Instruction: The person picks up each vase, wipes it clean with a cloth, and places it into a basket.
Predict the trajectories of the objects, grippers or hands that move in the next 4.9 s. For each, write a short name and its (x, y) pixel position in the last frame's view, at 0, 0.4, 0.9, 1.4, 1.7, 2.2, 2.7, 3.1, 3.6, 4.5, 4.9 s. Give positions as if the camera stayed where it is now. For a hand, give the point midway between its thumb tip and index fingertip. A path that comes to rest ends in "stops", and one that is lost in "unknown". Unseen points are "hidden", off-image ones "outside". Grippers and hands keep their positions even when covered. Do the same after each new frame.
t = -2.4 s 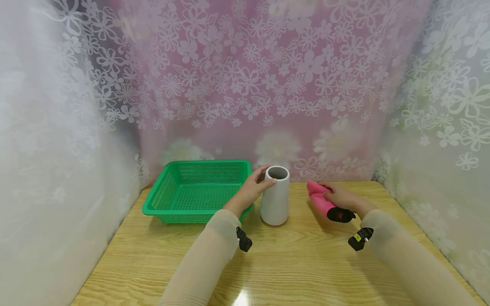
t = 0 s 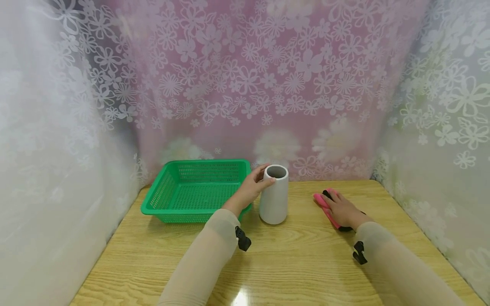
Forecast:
white ceramic vase: (274, 196) (274, 196) (274, 196) (275, 195) (275, 195) (278, 198) (279, 200) (279, 201) (272, 192) (255, 177) (242, 172)
left hand: (278, 171) (278, 170) (276, 177) (278, 186) (279, 187) (282, 190) (285, 192) (284, 192) (276, 185) (257, 171) (244, 165)

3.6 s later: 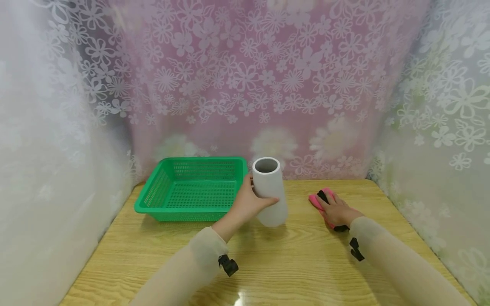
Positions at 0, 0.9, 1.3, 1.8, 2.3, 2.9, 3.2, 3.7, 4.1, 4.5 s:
white ceramic vase: (269, 192) (252, 177) (239, 171) (212, 162) (197, 161) (189, 160) (187, 161) (184, 158) (186, 159) (188, 162)
left hand: (274, 185) (254, 170) (241, 164) (216, 157) (202, 157) (193, 156) (192, 155) (191, 152) (193, 156) (196, 161)
right hand: (323, 205) (328, 204) (325, 204) (316, 201) (297, 196) (271, 191) (260, 193) (248, 195) (237, 195) (231, 198)

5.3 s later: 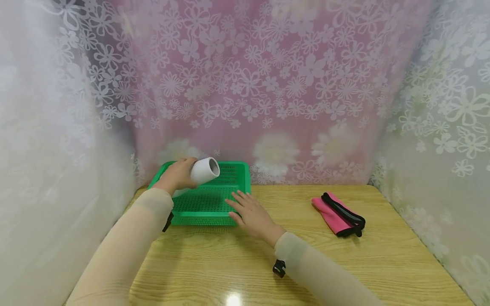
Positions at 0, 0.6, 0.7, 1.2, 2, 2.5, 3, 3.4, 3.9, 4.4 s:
white ceramic vase: (194, 175) (190, 185) (190, 188) (189, 195) (192, 199) stops
left hand: (204, 173) (205, 184) (204, 188) (204, 195) (206, 200) (205, 197) (198, 195) (198, 195) (198, 195) (202, 193)

